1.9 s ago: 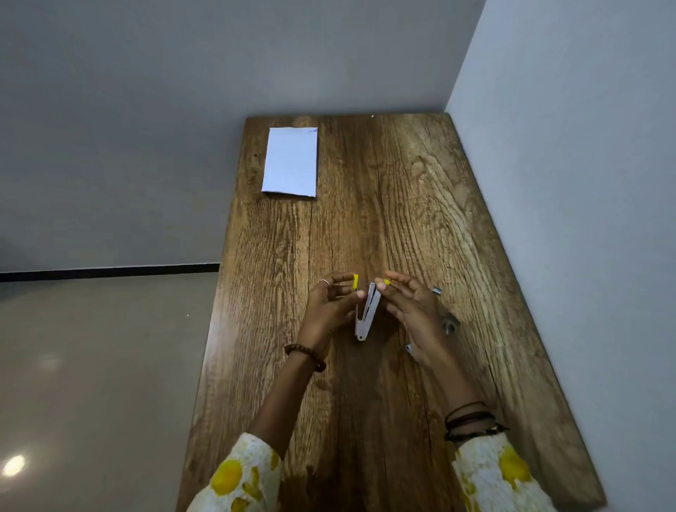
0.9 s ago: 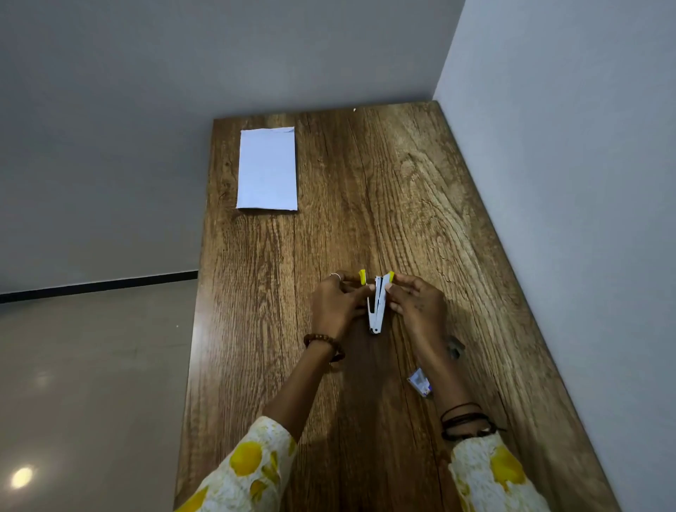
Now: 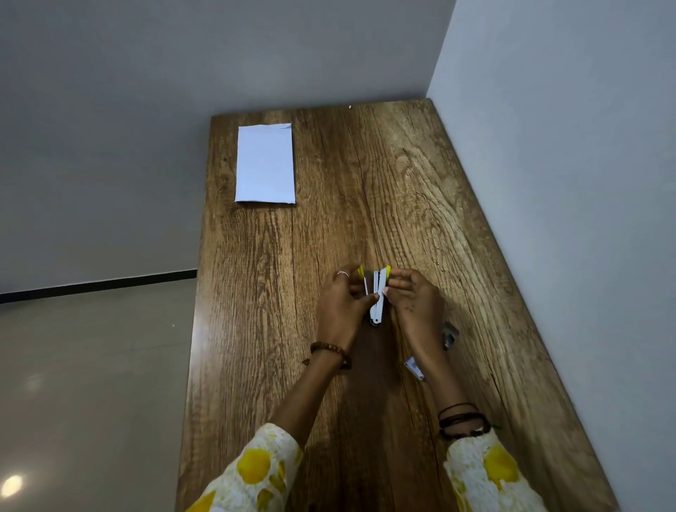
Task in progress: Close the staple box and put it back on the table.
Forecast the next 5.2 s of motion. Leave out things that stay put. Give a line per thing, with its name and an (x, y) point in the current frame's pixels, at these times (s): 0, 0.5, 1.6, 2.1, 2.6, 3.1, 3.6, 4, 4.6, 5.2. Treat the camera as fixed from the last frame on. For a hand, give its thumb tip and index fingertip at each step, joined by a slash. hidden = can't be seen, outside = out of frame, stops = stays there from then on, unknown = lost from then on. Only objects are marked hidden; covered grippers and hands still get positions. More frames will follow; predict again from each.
small blue staple box: (416, 366) (438, 352) stops
left hand: (378, 294)/(360, 262) (447, 372)/(435, 326) (443, 369)/(438, 323) (443, 371)/(439, 330) (444, 372)/(440, 325) (445, 372)/(433, 324) (444, 372)/(435, 331) (443, 371)/(437, 331) (443, 368)/(436, 329) (443, 369)/(438, 323)
right hand: (387, 289)/(389, 273) (465, 337)/(460, 327) (455, 333)/(450, 327) (444, 334)/(445, 325) (451, 331)/(452, 317) (439, 337)/(447, 311) (438, 334)/(448, 309) (444, 331)/(452, 307) (454, 338)/(448, 305) (443, 336)/(448, 294)

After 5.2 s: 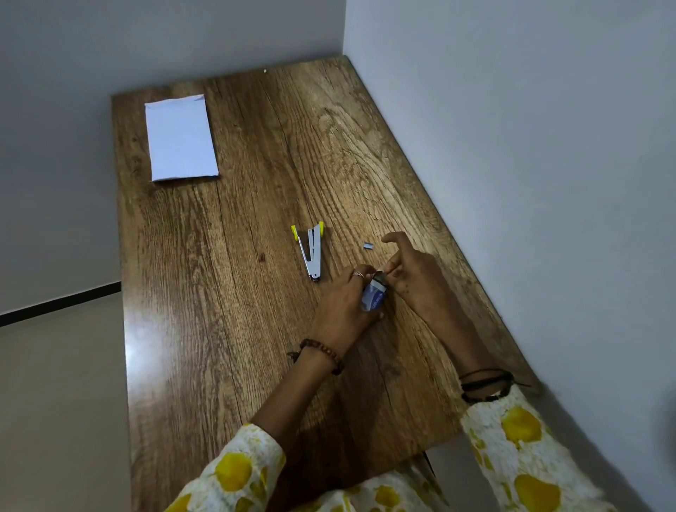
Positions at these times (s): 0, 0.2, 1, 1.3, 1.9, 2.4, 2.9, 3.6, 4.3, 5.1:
small blue staple box: (373, 295) (373, 295) (373, 296) (373, 295) (374, 294) (371, 296) (371, 295) (367, 297) (374, 219) (366, 203)
left hand: (384, 308)/(374, 267) (384, 308)/(373, 277) (384, 307)/(369, 281) (385, 309)/(370, 278) (384, 310)/(377, 271) (384, 309)/(373, 278) (385, 310)/(368, 278) (380, 301)/(365, 279) (373, 228)/(361, 202) (275, 166)/(270, 160)
right hand: (381, 279)/(379, 238) (383, 280)/(378, 245) (382, 281)/(380, 253) (385, 273)/(378, 255) (389, 280)/(393, 258) (383, 284)/(380, 276) (380, 286)/(379, 276) (376, 285)/(366, 282) (385, 222)/(386, 213) (282, 168)/(274, 158)

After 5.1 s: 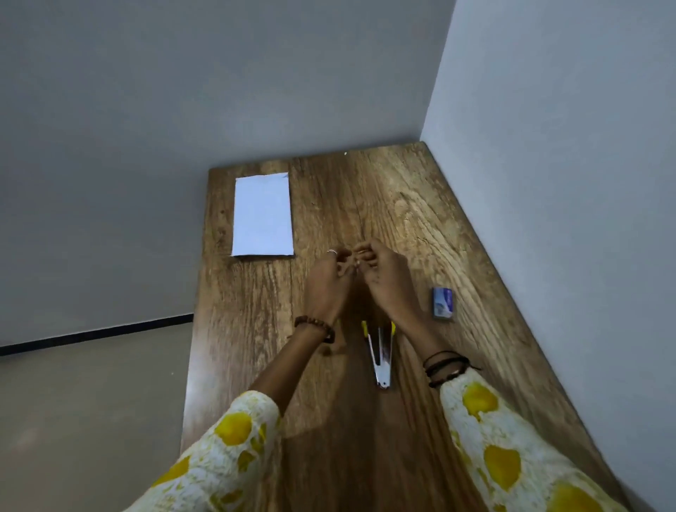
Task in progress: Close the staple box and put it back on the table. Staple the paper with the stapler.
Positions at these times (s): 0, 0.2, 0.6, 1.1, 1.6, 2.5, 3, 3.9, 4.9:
silver stapler with yellow tips: (381, 355) (381, 355) (381, 355) (381, 355) (381, 355) (381, 355) (382, 353) (401, 427) (383, 409)
white paper envelope: (262, 215) (261, 214) (271, 240) (299, 356) (308, 392) (301, 388) (308, 376) (300, 386) (286, 383)
left hand: (354, 259)/(348, 250) (293, 254)/(275, 237) (281, 293)/(284, 274) (306, 436)/(320, 421) (311, 455)/(297, 454) (288, 462)/(295, 454) (304, 466)/(313, 447) (332, 471)/(328, 441) (316, 448)/(312, 443)
right hand: (360, 260)/(353, 250) (303, 252)/(300, 242) (304, 277)/(304, 279) (350, 425)/(344, 418) (348, 453)/(360, 459) (338, 447)/(362, 423) (380, 362)/(394, 361) (370, 449)/(374, 423) (343, 421)/(371, 403)

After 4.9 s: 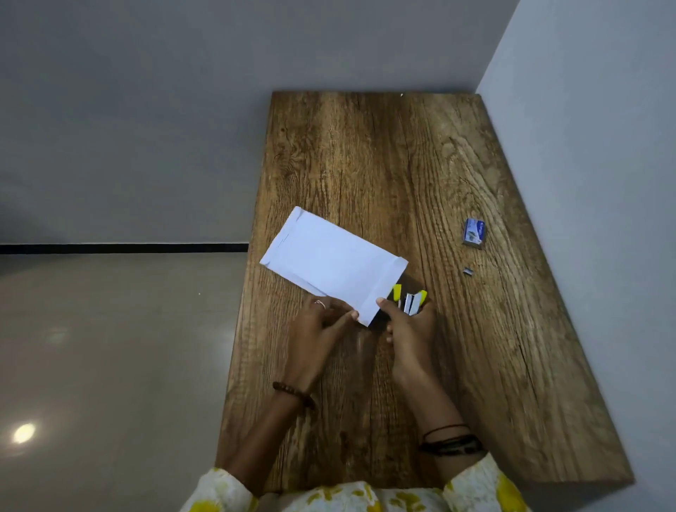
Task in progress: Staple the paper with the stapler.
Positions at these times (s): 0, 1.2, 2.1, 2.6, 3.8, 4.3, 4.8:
silver stapler with yellow tips: (409, 304) (403, 341) (398, 336) (398, 340) (436, 289) (434, 285) (439, 292)
white paper envelope: (334, 264) (364, 260) (377, 264) (376, 264) (359, 255) stops
left hand: (354, 312)/(351, 309) (369, 307)/(369, 287) (376, 304)/(377, 280) (406, 318)/(392, 286) (341, 298)/(357, 275) (408, 291)/(410, 265) (348, 315)/(350, 311)
right hand: (379, 299)/(402, 293) (402, 307)/(381, 322) (384, 309)/(375, 302) (381, 309)/(375, 302) (424, 290)/(436, 277) (426, 283)/(447, 263) (381, 315)/(377, 301)

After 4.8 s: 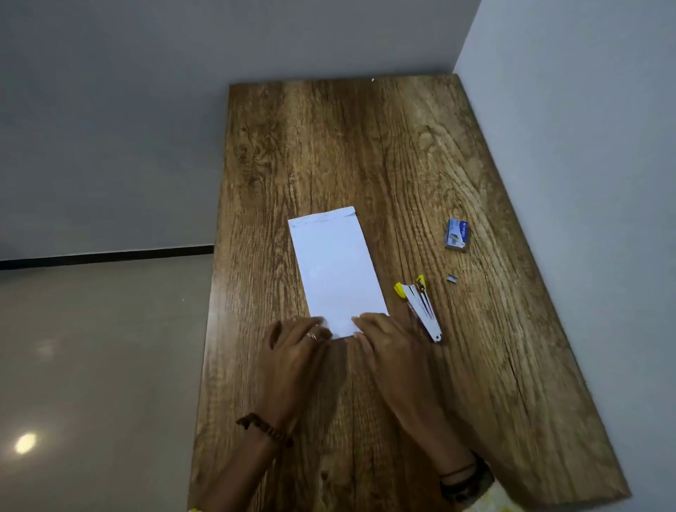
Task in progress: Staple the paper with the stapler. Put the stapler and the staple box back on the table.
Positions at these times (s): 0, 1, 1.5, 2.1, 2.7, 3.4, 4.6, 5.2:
silver stapler with yellow tips: (421, 307) (417, 309) (415, 310) (407, 273) (366, 146) stops
small blue staple box: (456, 234) (456, 234) (456, 234) (456, 234) (456, 234) (455, 232) (414, 145) (414, 145)
white paper envelope: (337, 272) (293, 116) stops
left hand: (324, 340)/(327, 334) (262, 145)/(266, 155) (389, 278)/(399, 245) (390, 276)/(396, 263) (354, 153)/(351, 147) (431, 233)/(434, 218) (396, 251)/(401, 216) (396, 292)/(392, 258)
right hand: (360, 337)/(356, 320) (307, 152)/(299, 149) (391, 266)/(399, 248) (395, 279)/(395, 253) (389, 150)/(380, 140) (437, 237)/(460, 234) (427, 229)/(423, 214) (450, 276)/(445, 270)

